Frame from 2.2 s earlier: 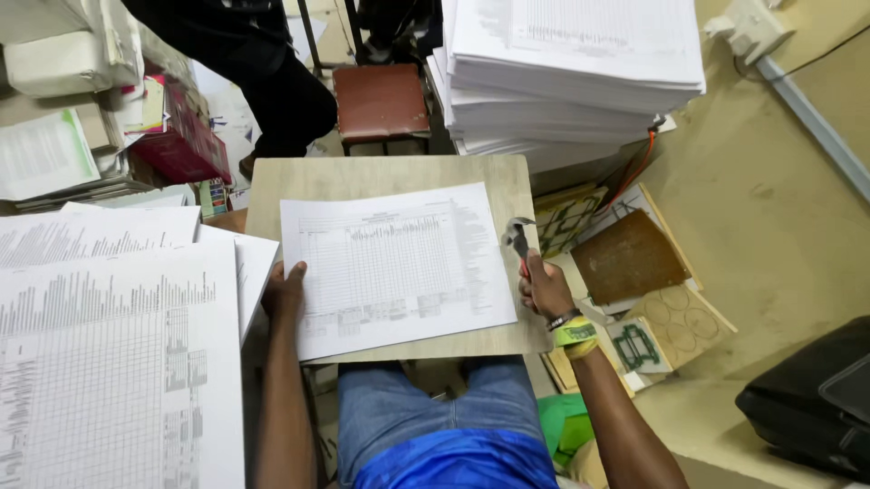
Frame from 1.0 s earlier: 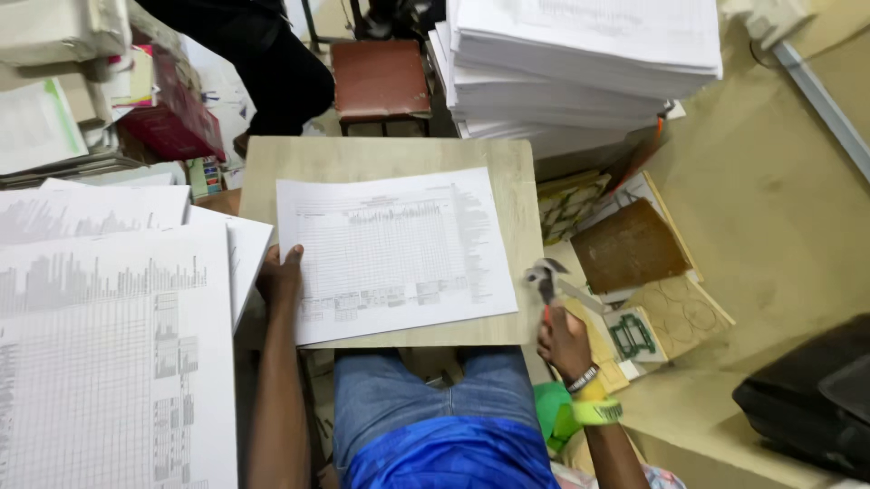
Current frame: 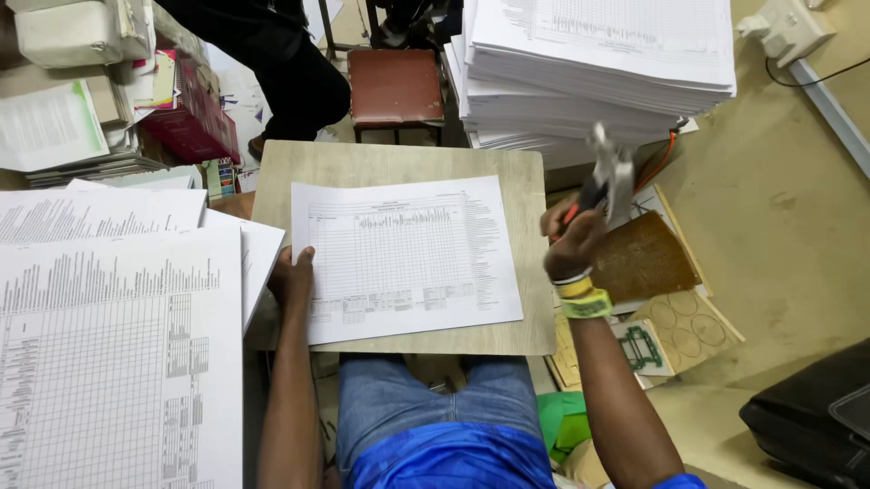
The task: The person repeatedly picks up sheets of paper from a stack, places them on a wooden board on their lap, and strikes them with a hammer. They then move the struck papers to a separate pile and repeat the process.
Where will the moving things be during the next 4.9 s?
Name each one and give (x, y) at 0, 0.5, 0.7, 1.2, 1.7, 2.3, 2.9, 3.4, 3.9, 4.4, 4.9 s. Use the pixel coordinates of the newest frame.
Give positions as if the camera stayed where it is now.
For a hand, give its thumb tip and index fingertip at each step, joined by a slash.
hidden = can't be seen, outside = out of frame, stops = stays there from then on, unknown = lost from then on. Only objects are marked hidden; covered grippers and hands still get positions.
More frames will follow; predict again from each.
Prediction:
claw hammer with orange and black handle: (590, 193) (509, 216) (547, 182) (565, 198) (521, 221) (544, 251) (582, 332) (548, 335) (554, 338) (538, 334) (562, 344)
set of printed form sheets: (405, 258) (405, 255) (405, 263) (408, 254) (405, 253) (406, 247) (424, 242) (324, 278) (192, 324) (11, 387) (144, 240)
left hand: (310, 245)/(304, 245) (310, 243)/(304, 244) (312, 244)/(305, 245) (313, 241)/(308, 242) (314, 243)/(307, 246) (311, 243)/(303, 245) (331, 233)/(323, 245) unknown
right hand: (574, 206)/(550, 208) (516, 207)/(511, 239) (556, 191)/(531, 214) (556, 209)/(535, 221) (534, 215)/(524, 225) (549, 265)/(536, 293) (592, 333)/(573, 352) (554, 338)/(542, 361) (557, 337)/(545, 361) (542, 338)/(534, 361) (564, 352)/(555, 380)

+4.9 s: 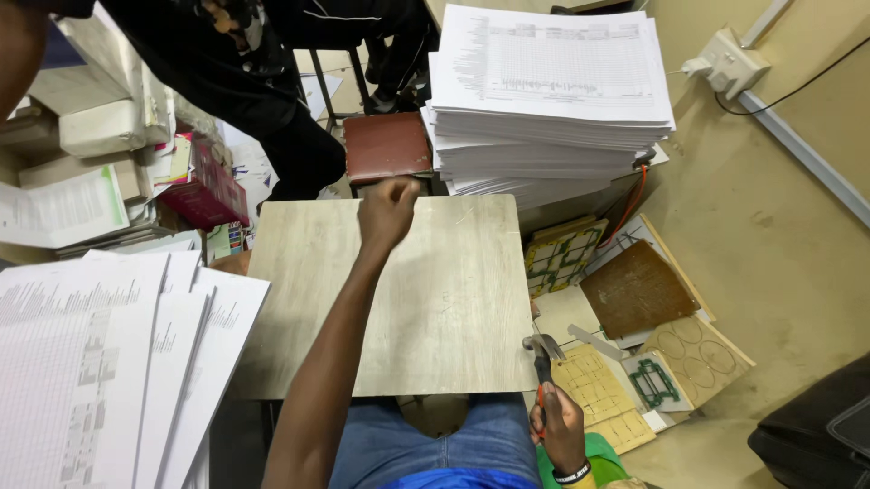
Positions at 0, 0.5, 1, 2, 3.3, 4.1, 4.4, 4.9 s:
claw hammer with orange and black handle: (544, 376) (576, 399) (569, 387) (585, 406) (542, 345) (575, 339) (527, 358) (516, 302)
set of printed form sheets: (551, 62) (551, 62) (556, 59) (526, 105) (392, 303) (392, 295) (390, 309) (388, 301)
left hand: (408, 183)/(412, 190) (452, 94)/(438, 79) (437, 95)/(436, 101) (422, 138)/(464, 95) (300, 302)/(301, 308) (304, 302)/(302, 314) (304, 303)/(301, 314) (301, 297)/(302, 304)
right hand: (546, 385)/(540, 414) (575, 408)/(566, 431) (567, 394)/(561, 423) (585, 414)/(573, 437) (550, 368)/(532, 383) (580, 367)/(553, 377) (544, 351)/(528, 374) (520, 298)/(516, 326)

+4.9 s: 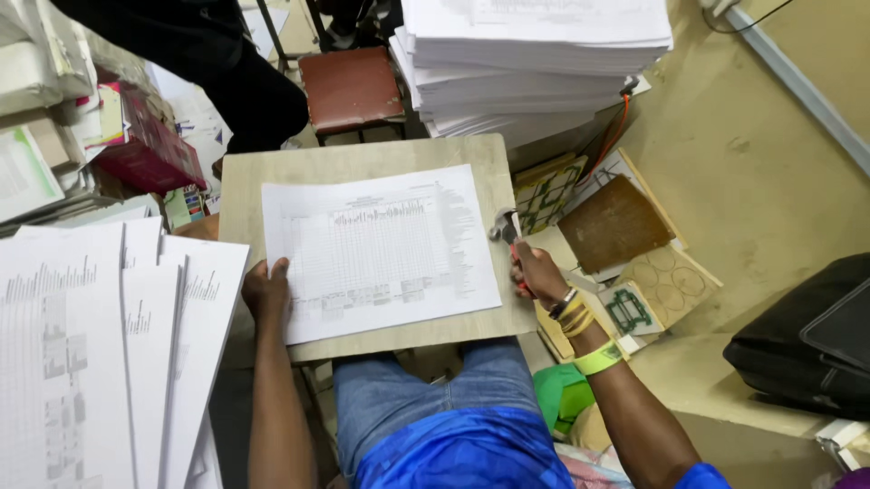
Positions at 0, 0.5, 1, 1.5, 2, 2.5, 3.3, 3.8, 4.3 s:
claw hammer with orange and black handle: (514, 244) (513, 210) (520, 169) (513, 185) (544, 175) (501, 232) (530, 283) (495, 232) (510, 194)
set of printed form sheets: (379, 253) (388, 241) (392, 236) (380, 256) (383, 244) (381, 244) (380, 247) (380, 251) (387, 241)
right hand: (518, 239)/(514, 268) (522, 223)/(509, 252) (521, 176)/(512, 206) (527, 183)/(512, 212) (551, 198)/(529, 214) (512, 245)/(516, 258) (539, 288)/(527, 310) (497, 231)/(507, 254) (513, 202)/(509, 231)

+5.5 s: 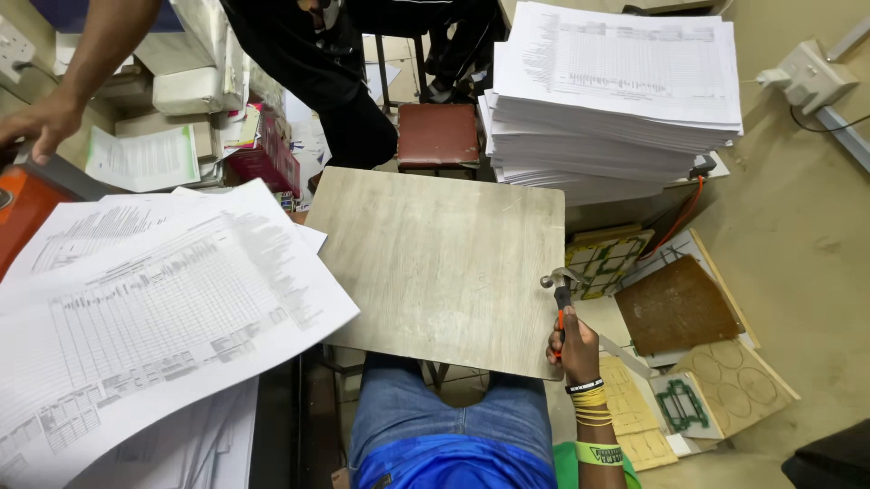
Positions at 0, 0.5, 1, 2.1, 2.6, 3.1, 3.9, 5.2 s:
claw hammer with orange and black handle: (563, 307) (582, 321) (594, 333) (619, 383) (627, 384) (633, 378) (641, 418) (560, 327)
set of printed form sheets: hidden hidden (162, 294) (260, 214) stops
set of printed form sheets: (618, 61) (618, 61) (618, 61) (618, 61) (642, 43) (657, 60) (656, 70) (430, 283)
right hand: (568, 308)/(554, 329) (588, 326)/(573, 345) (598, 338)/(584, 360) (622, 393)/(606, 414) (632, 394)/(613, 413) (635, 385)/(614, 401) (646, 422)/(622, 438) (569, 337)/(565, 358)

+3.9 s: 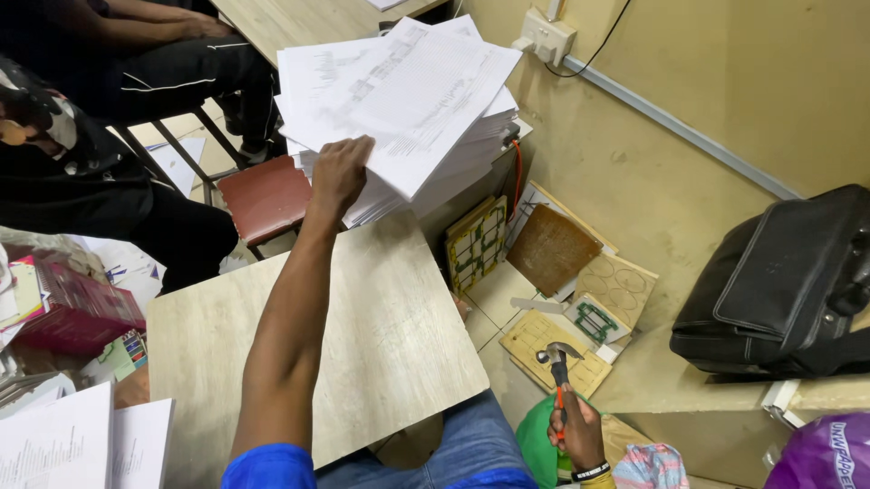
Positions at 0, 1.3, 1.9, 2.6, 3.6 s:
claw hammer with orange and black handle: (560, 383) (461, 344) (508, 307) (459, 342) (464, 273)
set of printed form sheets: (415, 103) (324, 373) (326, 372) (329, 368) (328, 364)
left hand: (353, 159)/(370, 145) (227, 408)/(228, 405) (228, 400)/(228, 397) (230, 392)/(234, 398) (233, 389)/(234, 391)
right hand: (564, 385)/(555, 409) (472, 350)/(479, 369) (515, 329)/(493, 339) (472, 336)/(476, 361) (471, 289)/(456, 308)

